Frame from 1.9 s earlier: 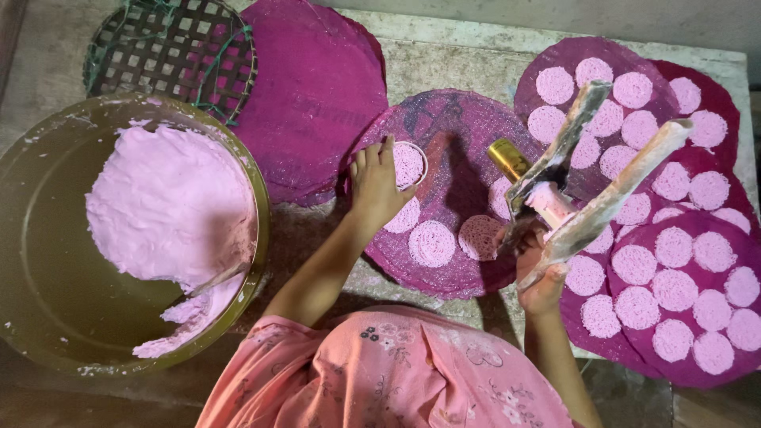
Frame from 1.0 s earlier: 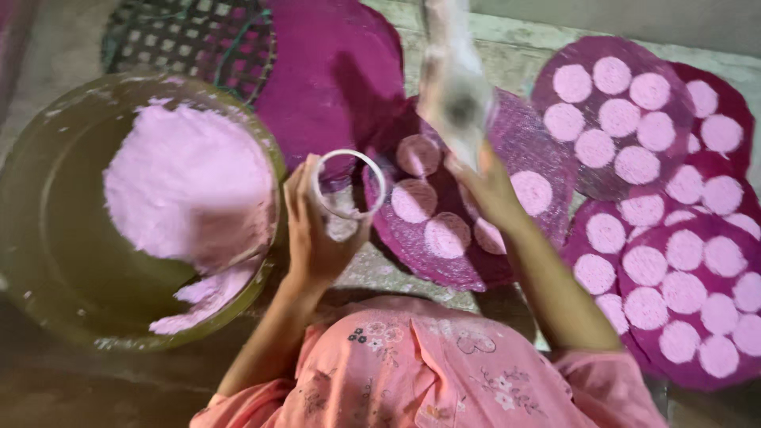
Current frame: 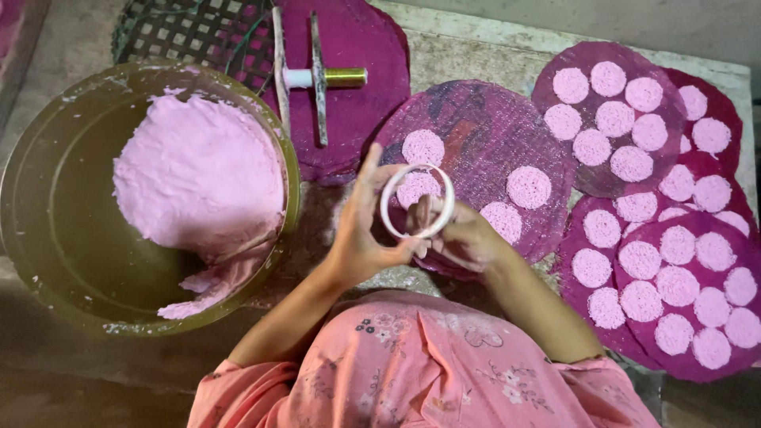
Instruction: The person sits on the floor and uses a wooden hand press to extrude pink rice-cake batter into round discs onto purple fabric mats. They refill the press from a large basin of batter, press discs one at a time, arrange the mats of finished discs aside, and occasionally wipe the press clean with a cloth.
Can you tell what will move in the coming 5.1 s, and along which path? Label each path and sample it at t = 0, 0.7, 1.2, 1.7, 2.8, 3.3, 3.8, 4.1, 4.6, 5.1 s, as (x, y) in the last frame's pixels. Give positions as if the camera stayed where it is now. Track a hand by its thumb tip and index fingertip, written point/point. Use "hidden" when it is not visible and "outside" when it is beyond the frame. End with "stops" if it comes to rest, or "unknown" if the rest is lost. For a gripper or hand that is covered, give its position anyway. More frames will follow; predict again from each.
white plastic ring mold: (417, 202) (332, 186) (155, 221) (207, 260) (339, 199) (341, 220) (402, 208) (453, 158) (458, 172) (469, 182)
round purple mesh mat with dark and orange marks: (472, 178) (472, 178) (472, 178) (472, 178) (452, 174) (353, 65) (344, 70) stops
pink batter disc: (422, 149) (444, 155) (501, 86) hidden hidden hidden hidden hidden hidden hidden
left hand: (418, 239)/(369, 144) (342, 222)/(292, 160) (183, 271)/(91, 216) (247, 275)/(159, 262) (325, 230)/(323, 222) (329, 250)/(330, 252) (388, 225)/(389, 207) (454, 174)/(455, 166) (470, 168)/(473, 164) (487, 175)/(492, 173)
right hand: (439, 229)/(426, 228) (448, 160)/(442, 147) (530, 107)/(546, 61) (280, 198)/(239, 182) (503, 242)/(507, 231) (393, 127)/(405, 112) (471, 168)/(476, 154) (458, 171)/(467, 153) (488, 165)/(485, 148) (486, 164)/(484, 154)

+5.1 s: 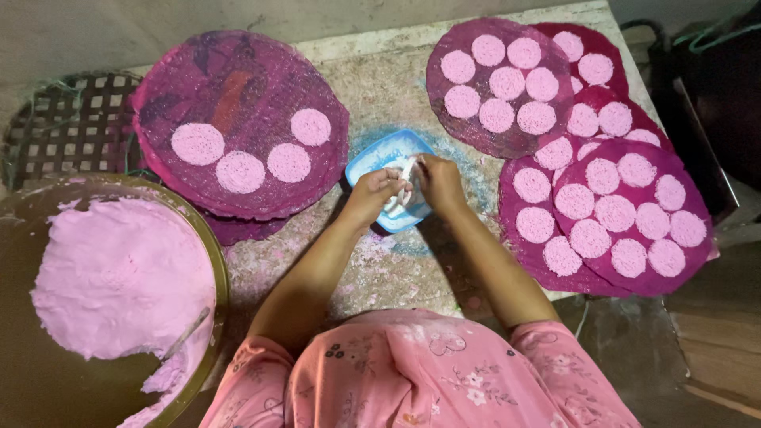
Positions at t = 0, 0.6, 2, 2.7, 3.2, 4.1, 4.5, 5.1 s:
white plastic ring mold: (402, 185) (380, 168) (380, 169) (380, 176) (381, 171) (388, 163) (411, 188) (472, 180)
round purple mesh mat with dark and orange marks: (241, 124) (241, 124) (241, 124) (241, 124) (241, 124) (241, 124) (249, 127) (254, 100)
left hand: (413, 174)/(418, 170) (378, 165)/(380, 161) (378, 168)/(390, 154) (375, 154)/(382, 152) (392, 160)/(396, 157) (389, 158)/(397, 160) (264, 201)/(251, 197) (255, 169)/(240, 161)
right hand: (413, 163)/(407, 154) (385, 190)/(390, 173) (367, 199)/(361, 185) (389, 197)/(384, 189) (389, 187)/(388, 181) (399, 186)/(394, 176) (432, 194)/(426, 191) (482, 204)/(480, 198)

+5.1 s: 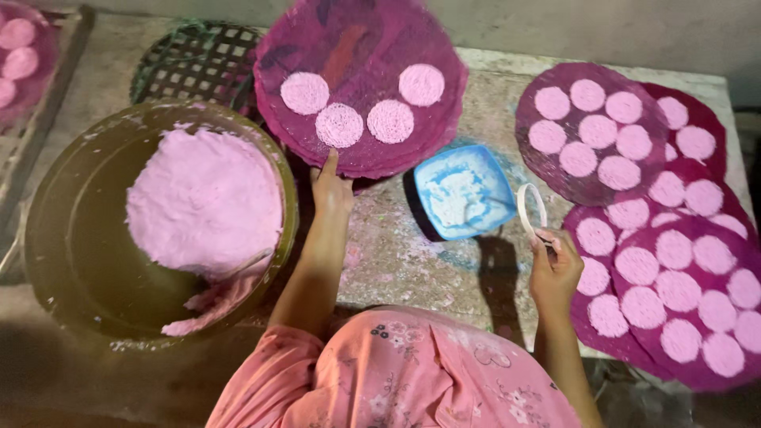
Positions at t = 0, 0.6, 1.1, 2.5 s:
wooden hand press with brass cylinder: hidden (309, 107) (309, 107) (493, 109)
white plastic ring mold: (533, 213) (528, 194) (416, 156) (420, 209)
round purple mesh mat with dark and orange marks: (359, 78) (461, 185) (471, 198) (471, 198)
left hand: (334, 142)/(322, 132) (418, 255)/(423, 240) (397, 230)/(391, 216) (421, 241)/(422, 174)
right hand: (535, 238)/(535, 232) (527, 229)/(528, 222) (430, 171)/(426, 166) (558, 142)/(487, 167)

